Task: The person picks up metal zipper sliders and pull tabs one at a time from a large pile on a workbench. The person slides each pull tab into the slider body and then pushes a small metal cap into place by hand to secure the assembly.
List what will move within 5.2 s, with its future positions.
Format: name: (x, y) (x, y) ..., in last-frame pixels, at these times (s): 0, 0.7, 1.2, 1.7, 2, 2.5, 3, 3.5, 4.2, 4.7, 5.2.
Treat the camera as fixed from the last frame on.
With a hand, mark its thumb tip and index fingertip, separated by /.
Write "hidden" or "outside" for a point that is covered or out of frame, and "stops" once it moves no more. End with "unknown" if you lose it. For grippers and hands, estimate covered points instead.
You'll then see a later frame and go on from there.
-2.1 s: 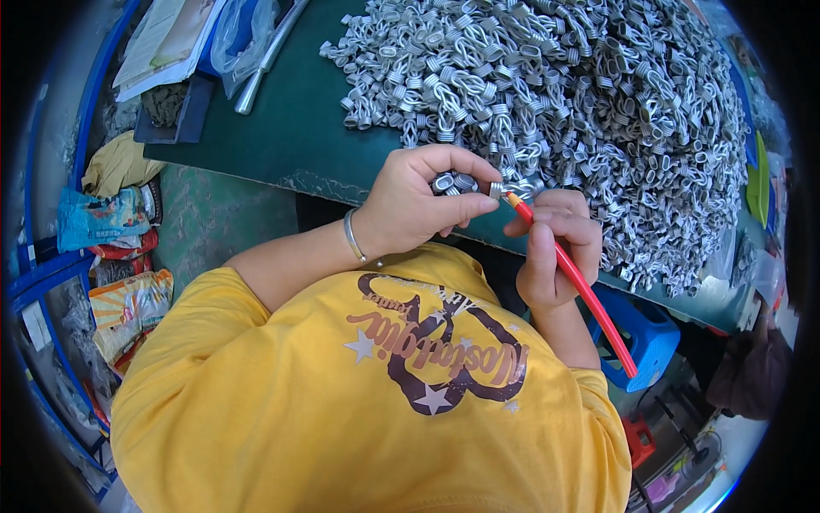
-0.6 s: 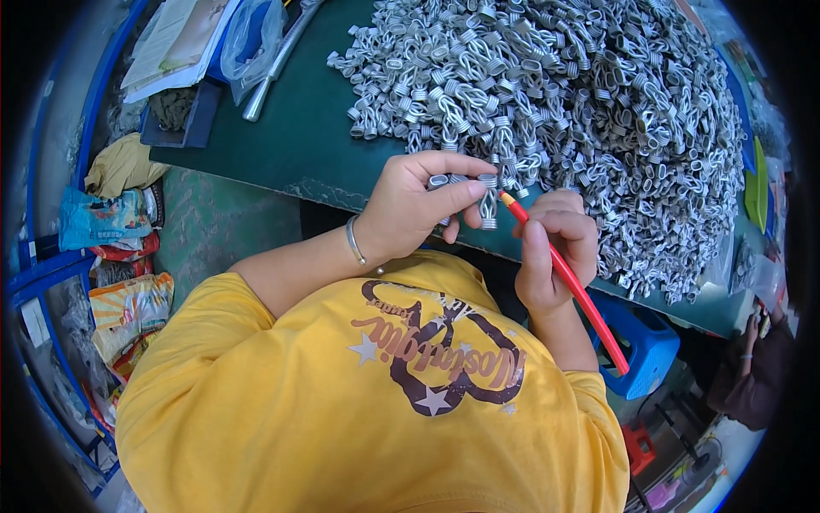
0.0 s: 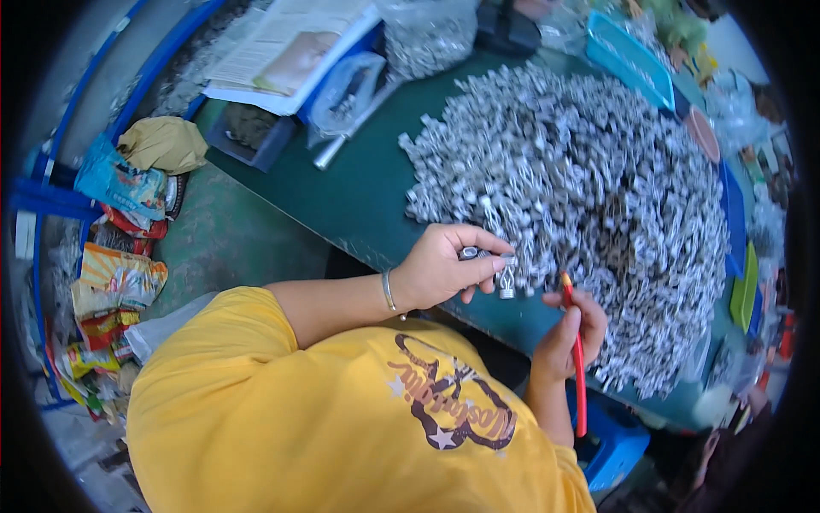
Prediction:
red pencil: (578, 351) (583, 370) (551, 337) (529, 312) (549, 328) (562, 335) (589, 334) (553, 294) (571, 330) (575, 338) (565, 338)
bunch of silver metal pieces: (471, 254) (399, 60) (389, 294) hidden hidden hidden hidden hidden hidden hidden hidden
silver knotted metal piece: hidden hidden hidden hidden (535, 261) (531, 278) (542, 277) (492, 259) (492, 251) (487, 258) (482, 268)
left hand: (500, 261)/(509, 253) (433, 29)/(436, 39) (414, 282)/(415, 292) (432, 303)/(437, 289) (407, 327)/(420, 317) (520, 280)/(534, 263) (518, 270)/(526, 262) (512, 272)/(508, 272) (518, 276)/(528, 255) (510, 284)/(521, 263) (507, 284)/(520, 265)
right hand: (571, 310)/(574, 297) (587, 325)/(583, 314) (542, 290)/(550, 285) (522, 268)/(540, 265) (533, 278)/(554, 276) (535, 296)/(558, 289) (542, 295)/(600, 296) (553, 245)/(561, 245) (539, 293)/(566, 289) (537, 296)/(575, 290) (532, 297)/(563, 294)

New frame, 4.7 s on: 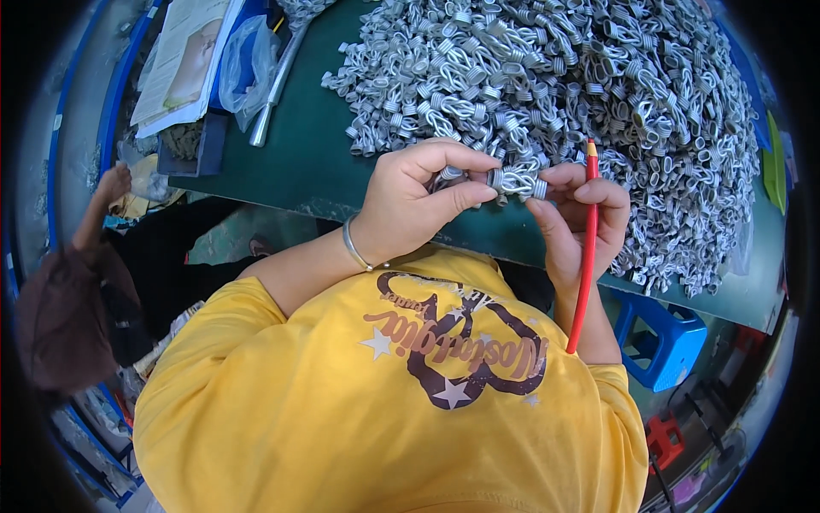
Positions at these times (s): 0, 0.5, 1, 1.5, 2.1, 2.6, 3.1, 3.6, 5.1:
red pencil: (589, 249) (578, 251) (618, 277) (745, 297) (528, 237) (573, 279) (573, 274) (575, 298) (585, 264)
silver knotted metal piece: (448, 176) (446, 189) (466, 193) (431, 174) (419, 194) (449, 201) stops
silver knotted metal piece: (516, 183) (515, 190) (557, 210) hidden hidden hidden hidden hidden hidden
silver knotted metal piece: hidden hidden hidden hidden (516, 174) (510, 213) (511, 213) (503, 205) (506, 206)
left hand: (487, 198)/(493, 169) (485, 200)/(493, 172) (493, 208)/(504, 181) (464, 179)/(464, 168) (451, 201)/(456, 190) (484, 219)/(493, 196) (483, 219)/(488, 202) (482, 223)/(480, 207) (479, 227)/(480, 196)
right hand: (530, 204)/(575, 186) (524, 206)/(561, 195) (589, 225)/(608, 232) (762, 250)/(765, 252) (515, 187)/(524, 188) (532, 224)/(560, 223) (530, 220)/(552, 217) (546, 245)/(555, 238) (529, 217)/(552, 199)

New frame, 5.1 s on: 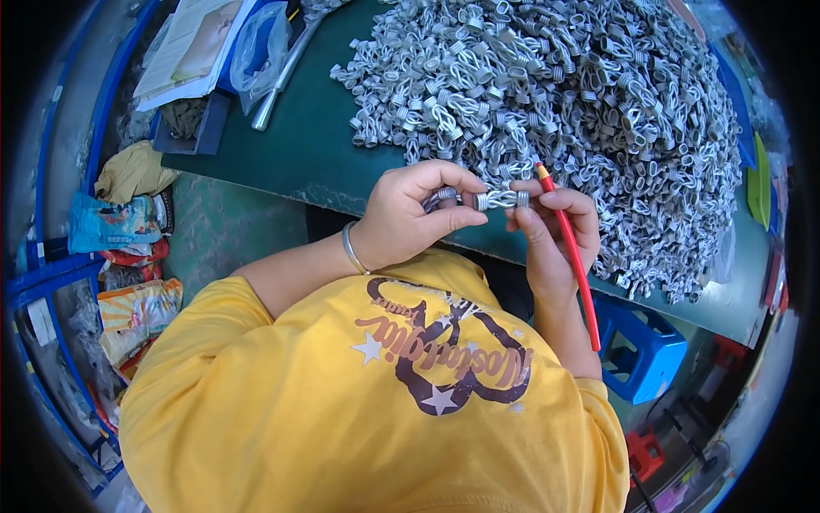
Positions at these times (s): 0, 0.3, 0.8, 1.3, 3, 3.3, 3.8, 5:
red pencil: (575, 256) (569, 260) (570, 244) (563, 249) (537, 218) (559, 237) (560, 247) (549, 209)
silver knotted metal piece: (442, 196) (445, 195) (438, 177) (434, 174) hidden hidden hidden hidden
silver knotted metal piece: (501, 200) (504, 196) (498, 185) (495, 180) hidden hidden hidden hidden
bunch of silver metal pieces: hidden hidden hidden hidden (452, 189) (453, 175) (448, 187) (447, 173)
silver knotted metal piece: hidden hidden hidden hidden (508, 165) (503, 178) (501, 197) hidden
left hand: (473, 220)/(475, 189) (477, 209)/(478, 189) (472, 192)/(474, 169) (470, 190)/(475, 164) (478, 198)/(481, 181) (483, 187)/(490, 164) (482, 205)/(491, 180) (482, 182)/(484, 154)
right hand: (522, 211)/(545, 194) (520, 211)/(538, 204) (519, 198)/(540, 183) (511, 203)/(539, 187) (525, 180)/(526, 170) (520, 184)/(539, 183) (515, 206)/(542, 193) (525, 164)/(545, 176)

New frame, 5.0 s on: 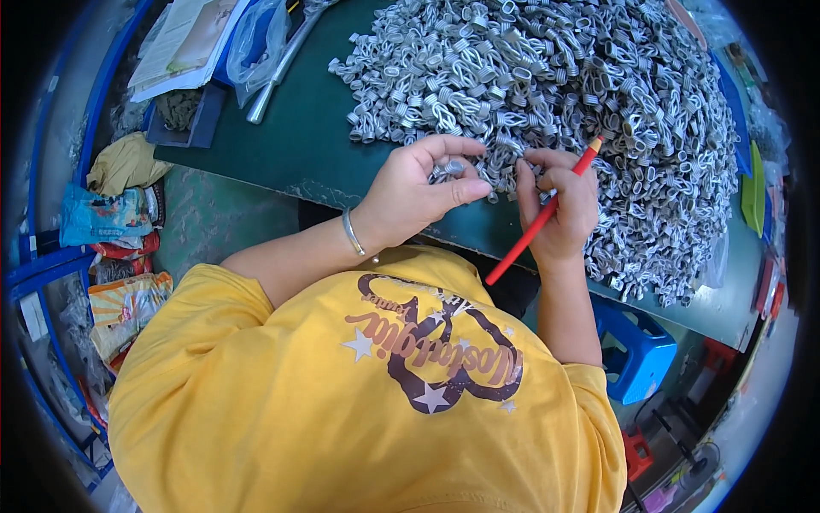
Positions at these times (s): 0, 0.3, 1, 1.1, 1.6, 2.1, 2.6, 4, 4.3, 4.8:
red pencil: (547, 212) (561, 236) (570, 256) (568, 260) (519, 190) (548, 233) (540, 240) (550, 233) (538, 242) (538, 233)
silver knotted metal piece: hidden (500, 173) (512, 187) (510, 190) hidden hidden hidden hidden hidden hidden
left hand: (481, 182)/(484, 155) (483, 183)/(487, 162) (481, 193)/(488, 169) (480, 188)/(491, 172) (451, 151)/(480, 152) (483, 198)/(489, 179) (481, 206)/(486, 181) (481, 181)/(488, 162) (481, 188)/(488, 169) (479, 198)/(484, 177)
right hand: (525, 165)/(545, 178) (523, 183)/(557, 199) (519, 212)/(574, 216) (517, 215)/(572, 224) (513, 161)/(525, 166) (519, 195)/(550, 205) (512, 205)/(541, 204) (542, 181)/(563, 195) (525, 198)/(543, 206) (507, 204)/(547, 209)

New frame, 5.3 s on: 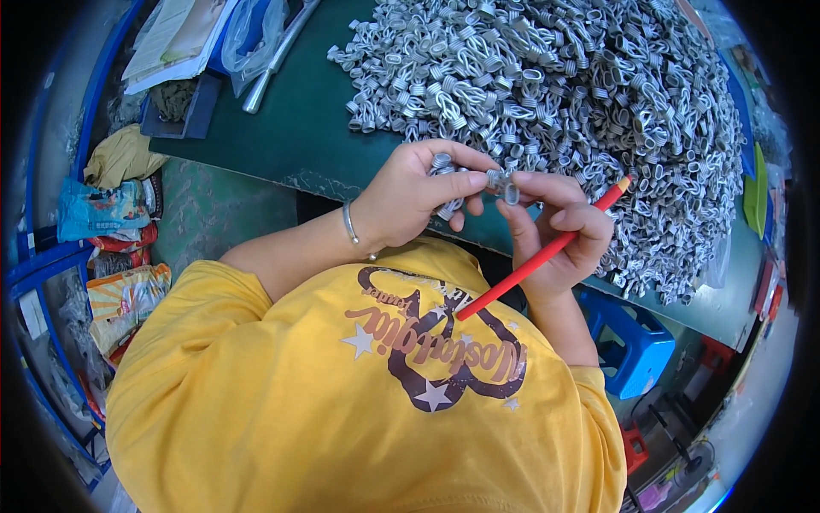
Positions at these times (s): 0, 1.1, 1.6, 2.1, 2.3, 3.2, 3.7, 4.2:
red pencil: (548, 251) (730, 283) (560, 236) (538, 258) (511, 255) (559, 279) (533, 265) (539, 283)
bunch of silver metal pieces: (445, 180) (409, 214) (413, 228) hidden hidden hidden hidden hidden
silver knotted metal piece: hidden hidden hidden (486, 225) (484, 224) (507, 226) (507, 229) (512, 231)
left hand: (482, 178)/(493, 170) (424, 210)/(438, 198) (414, 212)/(426, 206) (447, 263)/(459, 248) (467, 249)/(476, 243) (481, 225)/(489, 207) (482, 231)/(492, 214) (488, 215)/(498, 210)
right hand: (504, 202)/(560, 214) (742, 268)/(741, 282) (567, 224)/(569, 222) (522, 234)/(547, 237) (488, 245)/(517, 239) (540, 235)/(561, 236) (513, 238)/(543, 241) (510, 243)/(553, 260)

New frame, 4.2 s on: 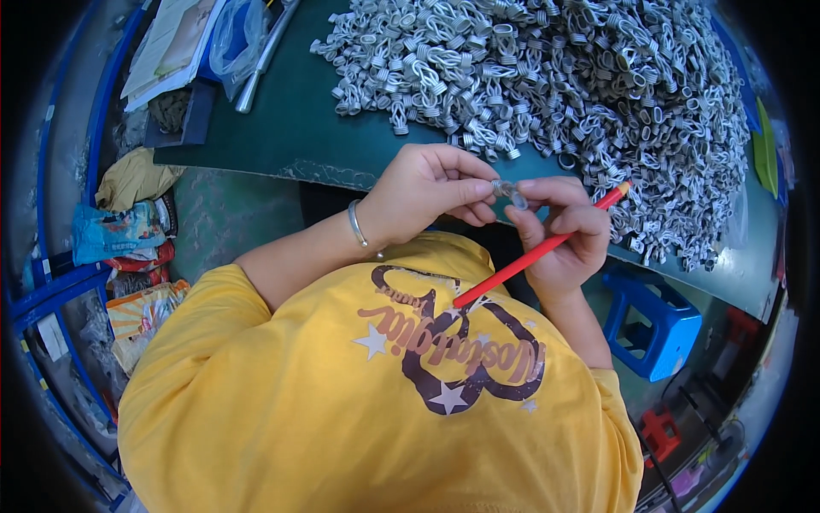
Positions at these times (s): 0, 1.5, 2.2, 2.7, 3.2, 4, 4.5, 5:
red pencil: (546, 246) (553, 229) (555, 235) (542, 201) (533, 224) (532, 242) (545, 185) (556, 221)
silver knotted metal piece: (510, 194) (462, 164) (470, 170) hidden hidden hidden hidden hidden
bunch of silver metal pieces: hidden hidden hidden (444, 161) (449, 154) (455, 182) (448, 164) (456, 168)
left hand: (484, 181)/(495, 177) (486, 182)/(490, 169) (489, 188)/(498, 165) (466, 156)/(477, 158) (482, 170)/(487, 155) (468, 150)/(488, 153) (479, 185)/(476, 161) (490, 183)/(488, 160)
right hand: (509, 207)/(557, 219) (528, 192)/(557, 197) (524, 203)/(573, 203) (525, 172)/(548, 182) (510, 190)/(535, 193) (500, 191)/(537, 197) (532, 150)/(554, 159) (533, 172)/(550, 180)

